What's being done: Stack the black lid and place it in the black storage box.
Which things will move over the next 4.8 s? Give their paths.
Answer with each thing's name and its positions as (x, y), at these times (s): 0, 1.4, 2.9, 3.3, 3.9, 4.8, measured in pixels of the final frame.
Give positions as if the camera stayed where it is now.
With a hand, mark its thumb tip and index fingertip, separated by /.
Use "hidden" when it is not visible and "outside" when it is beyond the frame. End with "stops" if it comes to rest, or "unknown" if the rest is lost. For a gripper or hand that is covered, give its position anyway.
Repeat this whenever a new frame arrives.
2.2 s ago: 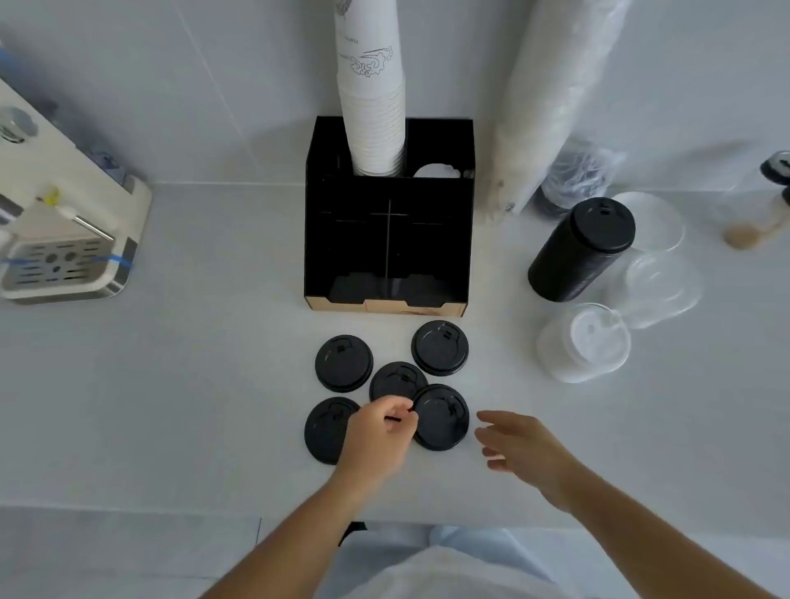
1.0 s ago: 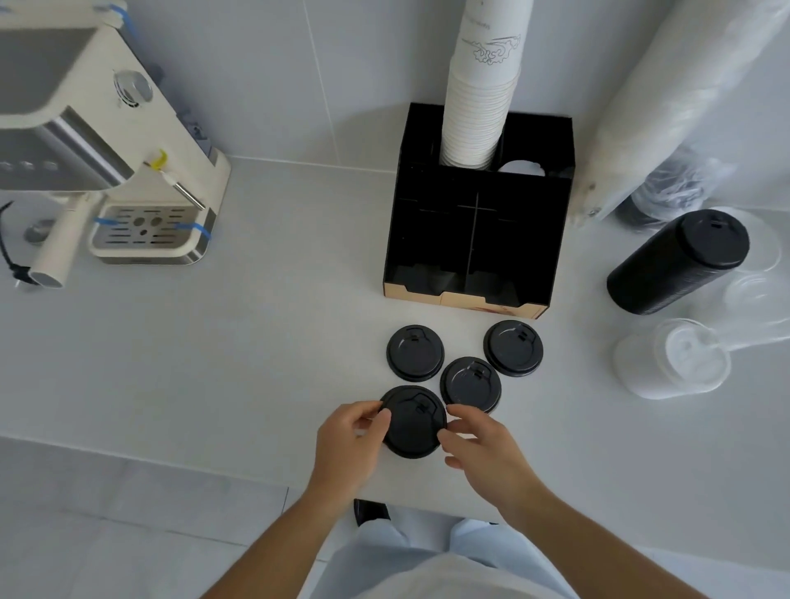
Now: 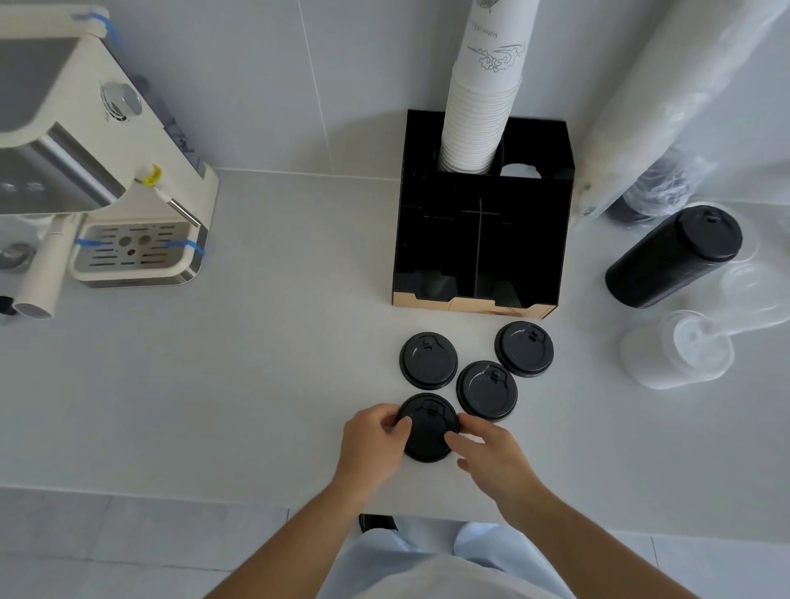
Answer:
black lid: (427, 426) (430, 353) (484, 393) (492, 388) (528, 348) (510, 352)
left hand: (406, 419)/(405, 435) (411, 357)/(397, 367) (472, 378)/(476, 374) (478, 376)/(484, 368) (517, 333)/(517, 327) (501, 331)/(501, 323)
right hand: (446, 438)/(438, 426) (450, 337)/(445, 330) (517, 395)/(514, 406) (523, 385)/(519, 379) (557, 346)/(559, 340) (537, 354)/(538, 349)

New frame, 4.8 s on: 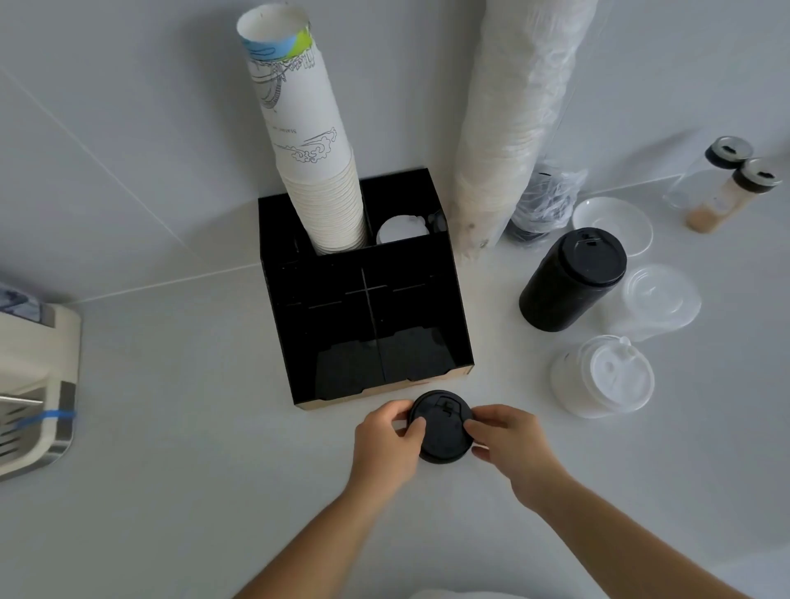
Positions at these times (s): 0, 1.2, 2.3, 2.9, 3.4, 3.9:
black lid: (441, 426) (342, 355) stops
left hand: (419, 417)/(419, 404) (312, 332)/(303, 328) (292, 288)/(312, 323) (248, 346)/(295, 355) (286, 402)/(333, 400) (475, 353)/(497, 362)
right hand: (467, 426)/(466, 419) (356, 333)/(341, 359) (363, 320)/(353, 351) (395, 326)/(376, 350) (523, 351)/(478, 364) (732, 331)/(676, 341)

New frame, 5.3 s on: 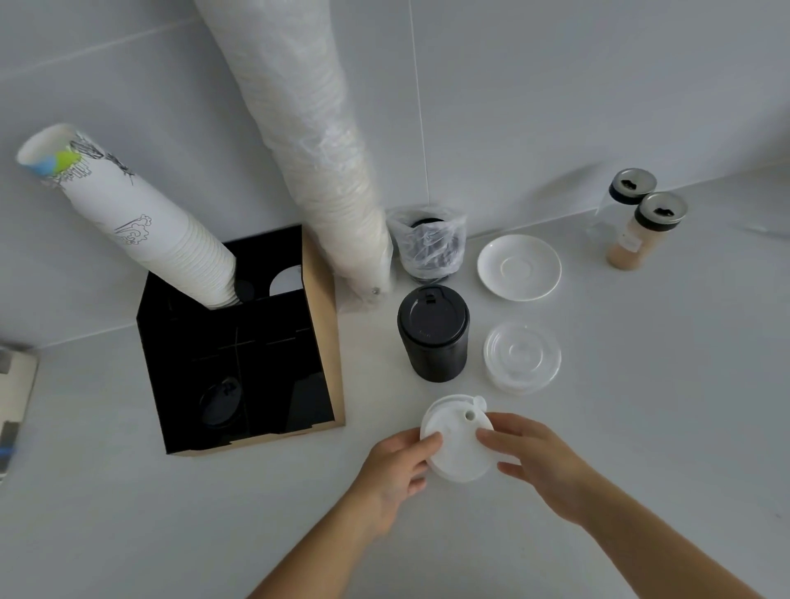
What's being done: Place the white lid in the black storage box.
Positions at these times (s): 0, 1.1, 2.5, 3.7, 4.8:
stack of white lids: (458, 437) (351, 458) (225, 242) (268, 255) (269, 264)
left hand: (442, 436)/(443, 432) (314, 499)/(325, 445) (178, 256)/(199, 264) (232, 257)/(244, 259) (227, 264)/(238, 263)
right hand: (475, 433)/(468, 419) (364, 453)/(363, 431) (202, 226)/(235, 220) (255, 230)/(270, 254) (252, 256)/(268, 243)

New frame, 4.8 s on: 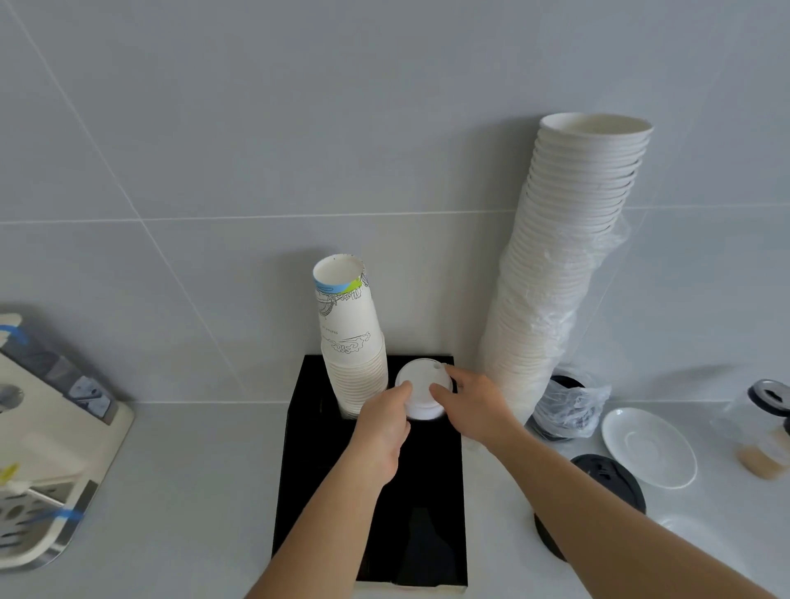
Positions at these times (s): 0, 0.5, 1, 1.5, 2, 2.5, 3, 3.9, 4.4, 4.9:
stack of clear lids: (697, 541) (697, 541) (697, 541) (697, 541) (697, 541) (691, 562) (693, 559) outside outside outside
left hand: (412, 387)/(420, 388) (375, 417)/(387, 407) (403, 509)/(432, 491) (573, 551)/(589, 544) (629, 568)/(633, 571) (688, 570)/(660, 566) (690, 557)/(662, 562) outside outside outside
right hand: (433, 385)/(436, 371) (513, 391)/(492, 392) (753, 485)/(681, 471) outside outside (718, 554)/(701, 529) (718, 550)/(700, 544) outside/(723, 585) outside outside/(517, 577)

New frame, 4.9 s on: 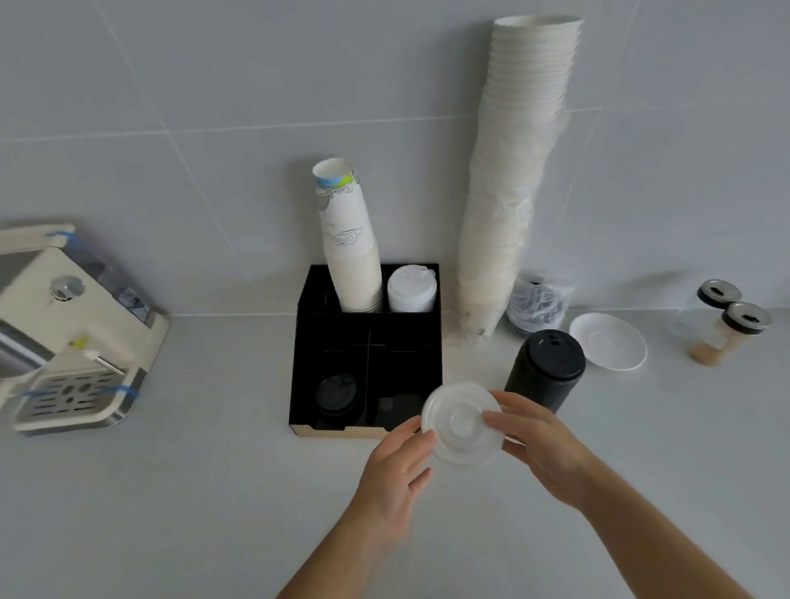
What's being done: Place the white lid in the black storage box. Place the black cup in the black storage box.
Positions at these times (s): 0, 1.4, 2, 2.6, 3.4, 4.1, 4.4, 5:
stack of clear lids: (462, 422) (401, 392) (411, 380) stops
left hand: (436, 436)/(433, 417) (392, 396)/(392, 403) (408, 382)/(401, 377) (396, 378)/(386, 383) (463, 357)/(461, 358) (538, 348)/(541, 360) (531, 350)/(523, 375) (537, 345)/(535, 364)
right hand: (483, 418)/(473, 400) (418, 371)/(410, 354) (437, 388)/(420, 368) (451, 371)/(452, 359) (592, 350)/(583, 338) (558, 346)/(552, 340) (552, 346)/(545, 346) (561, 346)/(550, 347)

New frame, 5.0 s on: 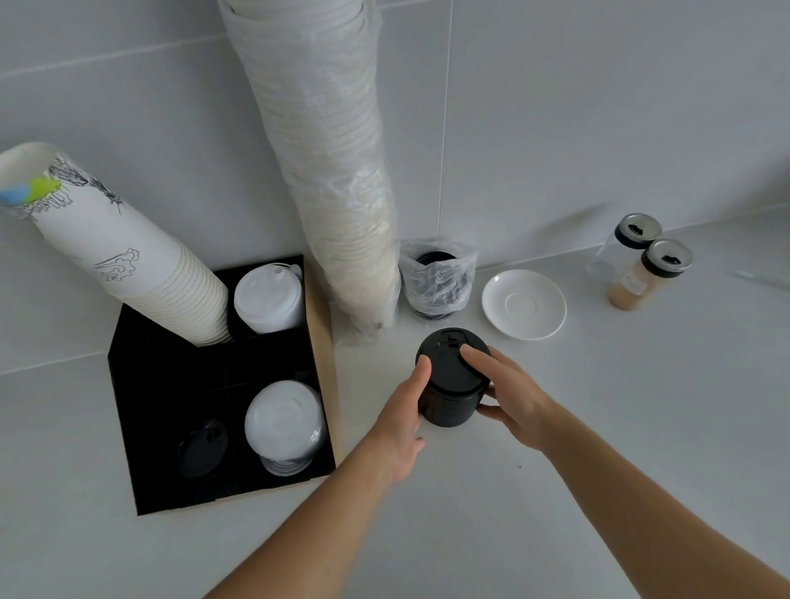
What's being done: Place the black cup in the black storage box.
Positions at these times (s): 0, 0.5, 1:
black cup-shaped stack of lids: (452, 377) (438, 398) (335, 460)
left hand: (430, 354)/(439, 364) (407, 392)/(421, 383) (281, 475)/(323, 439)
right hand: (459, 350)/(450, 346) (444, 374)/(436, 359) (331, 437)/(327, 411)

